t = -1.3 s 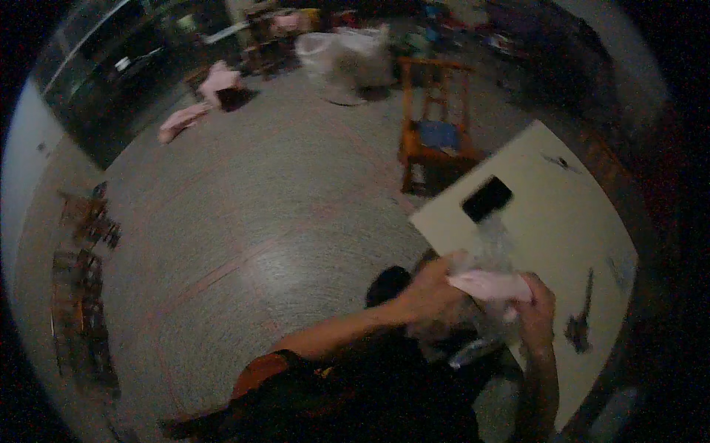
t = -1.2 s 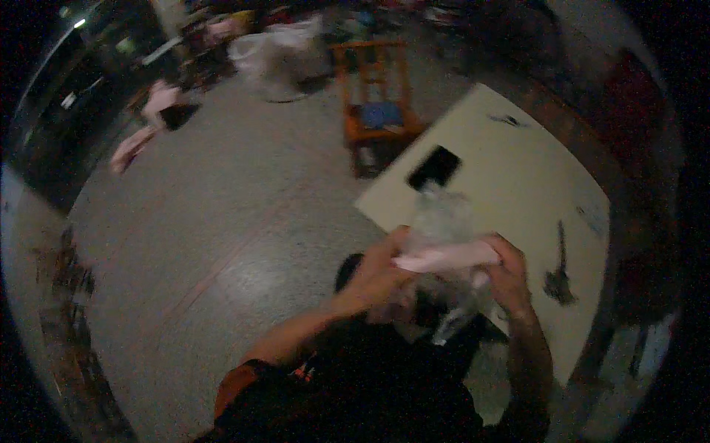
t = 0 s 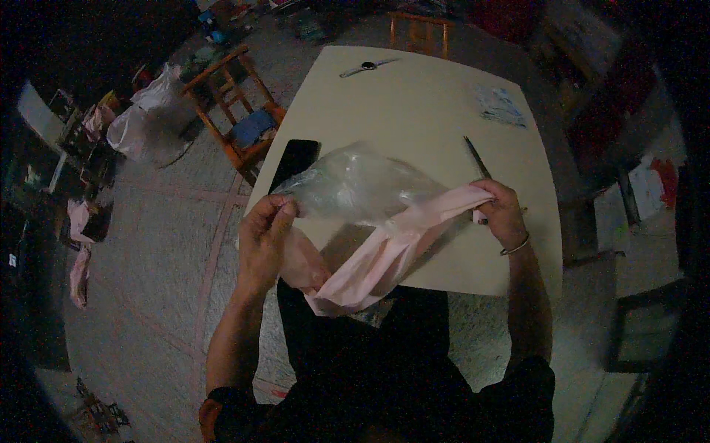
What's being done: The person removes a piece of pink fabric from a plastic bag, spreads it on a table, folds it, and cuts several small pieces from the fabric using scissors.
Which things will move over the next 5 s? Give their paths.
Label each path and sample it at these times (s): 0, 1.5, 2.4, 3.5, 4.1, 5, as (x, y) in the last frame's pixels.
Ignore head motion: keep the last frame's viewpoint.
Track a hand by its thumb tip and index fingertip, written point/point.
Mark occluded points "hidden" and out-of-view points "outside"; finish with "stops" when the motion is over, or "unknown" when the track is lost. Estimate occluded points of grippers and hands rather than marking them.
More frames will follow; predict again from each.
pink fabric: (372, 266) (406, 238) (446, 213) (444, 231) (445, 221) (461, 206)
clear plastic bag: (357, 186) (457, 79) stops
left hand: (290, 207)/(296, 208) (282, 184)/(282, 176) (332, 168)/(331, 147) (395, 214)/(398, 194) (368, 156)/(364, 148) (345, 243)/(336, 234)
right hand: (475, 203)/(469, 190) (466, 190)/(464, 184) (552, 182)/(552, 182) (528, 210)/(531, 197) (544, 213)/(545, 205) (539, 234)/(534, 225)

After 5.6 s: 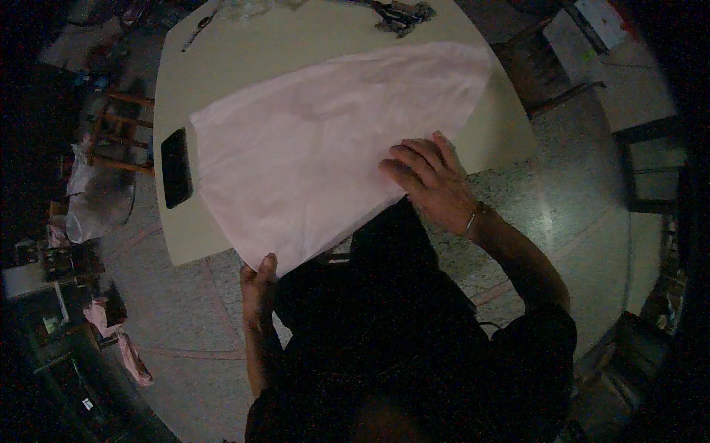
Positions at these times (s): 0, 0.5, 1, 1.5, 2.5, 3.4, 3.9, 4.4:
pink fabric: (327, 150) (333, 132) (335, 122) (327, 119) (377, 92) (365, 101) (351, 102) (339, 87)
left hand: (268, 257)/(267, 248) (240, 236)/(252, 216) (248, 193)/(217, 175) (278, 189)/(229, 170) (327, 155)/(331, 125) (288, 116)/(291, 102) (248, 108)/(247, 106) (247, 94)/(246, 95)
right hand: (414, 188)/(390, 167) (390, 174)/(369, 164) (384, 145)/(395, 145) (378, 141)/(381, 127) (450, 53)/(441, 40) (472, 59)/(470, 44) (461, 50)/(454, 41) (422, 41)/(419, 29)

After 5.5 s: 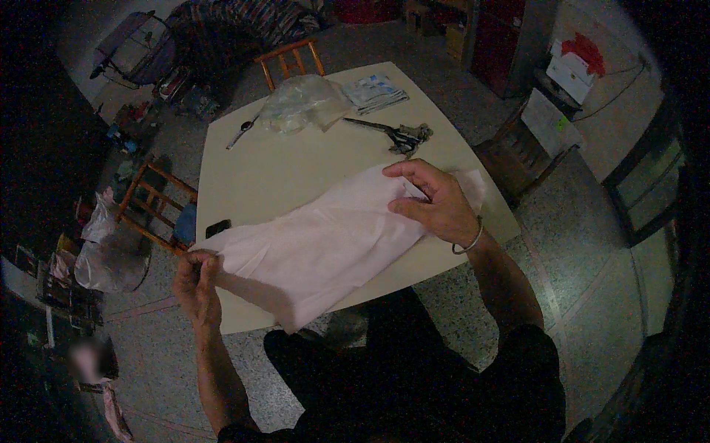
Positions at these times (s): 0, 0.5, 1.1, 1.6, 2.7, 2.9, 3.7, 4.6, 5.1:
pink fabric: (327, 241) (328, 243) (337, 247) (341, 242) (345, 240) (349, 240) (319, 249) (277, 110) (340, 132)
left hand: (209, 260)/(209, 261) (209, 263)/(209, 264) (223, 270)/(219, 264) (217, 269)/(214, 269) (216, 269)/(194, 260) (217, 266)/(205, 256) (190, 263)/(190, 264) (94, 137)/(90, 118) (213, 111)/(215, 116)
right hand: (394, 207)/(390, 175) (399, 202)/(398, 195) (413, 181)/(414, 176) (420, 170)/(419, 166) (427, 164)/(427, 160) (428, 169)/(429, 164) (399, 172)/(388, 150) outside (339, 15)/(350, 17)

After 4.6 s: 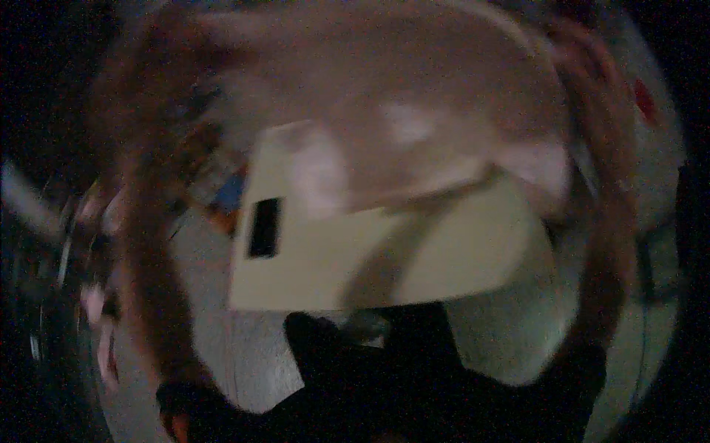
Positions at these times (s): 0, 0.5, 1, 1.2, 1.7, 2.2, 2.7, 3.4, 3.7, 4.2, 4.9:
pink fabric: (394, 105) (430, 142) (428, 89) (382, 146) (388, 215) (392, 235) (416, 223) stops
large dark scissors: (481, 158) (481, 158) (481, 158) (481, 158) (481, 158) (481, 158) (481, 158) (481, 158) (481, 158) (484, 132) (506, 129)
left hand: (218, 65)/(215, 43) (330, 85)/(330, 90) (269, 67)/(272, 65) (271, 212)/(275, 211) (273, 297)/(281, 289) (286, 324)/(291, 313) (376, 281)/(366, 240) (371, 286)/(362, 243) stops
right hand: (565, 52)/(563, 35) (477, 38)/(481, 41) (551, 71)/(543, 63) (492, 198)/(484, 188) (456, 291)/(447, 281) (453, 317)/(441, 311) (445, 309)/(443, 291) (451, 188)/(446, 171) (512, 164)/(512, 152) (478, 143)/(471, 135) (492, 190)/(488, 175)

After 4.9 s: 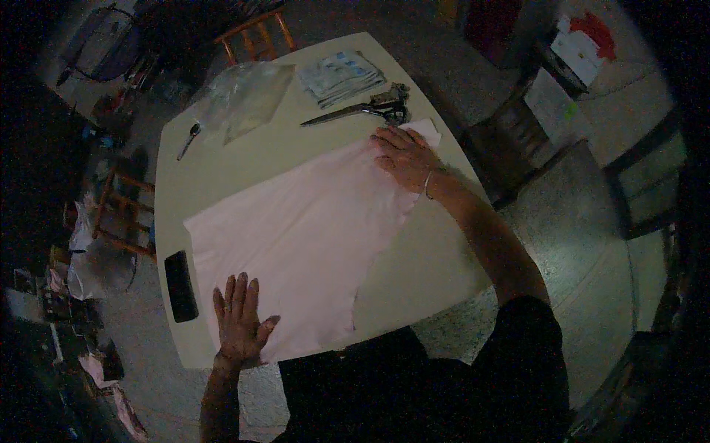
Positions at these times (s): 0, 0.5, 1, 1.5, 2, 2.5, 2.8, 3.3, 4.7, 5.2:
pink fabric: (302, 238) (302, 238) (302, 238) (302, 238) (302, 238) (307, 272) (311, 277) (316, 262) (333, 267) (329, 268)
right hand: (385, 172)/(377, 157) (356, 188)/(351, 164) (345, 232)/(339, 200) (426, 188)/(435, 162) (370, 330)/(352, 309) (381, 335)/(378, 331) (388, 331)/(388, 325) (378, 269)/(383, 264) (385, 234)/(386, 216) (376, 226)/(377, 209)

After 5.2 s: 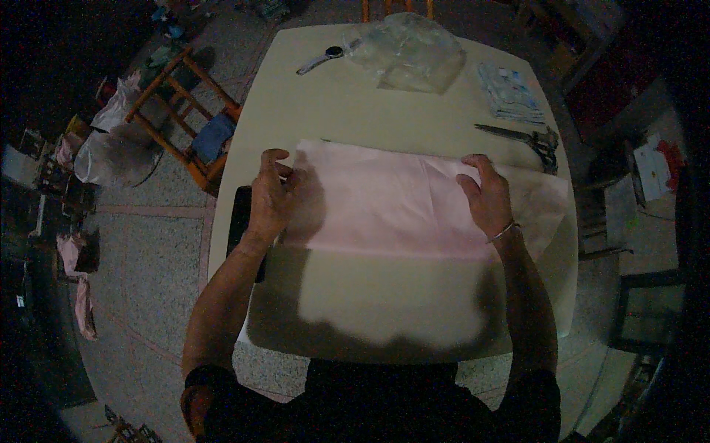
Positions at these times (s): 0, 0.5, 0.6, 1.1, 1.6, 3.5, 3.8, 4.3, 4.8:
pink fabric: (410, 202) (413, 192) (412, 192) (426, 189) (421, 189) (461, 222) (461, 222) (473, 243) (475, 251)
left hand: (299, 175)/(283, 156) (311, 174)/(285, 147) (302, 171)/(279, 149) (300, 168)/(280, 148) (306, 168)/(294, 147) (371, 222)/(367, 184) (367, 234)/(361, 191) (316, 262)/(333, 249) (317, 270)/(333, 254)
right hand: (462, 178)/(467, 162) (452, 166)/(463, 142) (449, 167)/(461, 141) (453, 162)/(464, 133) (451, 160)/(463, 135) (376, 261)/(394, 214) (482, 269)/(499, 237) (515, 257)/(516, 248) (517, 277)/(518, 264)

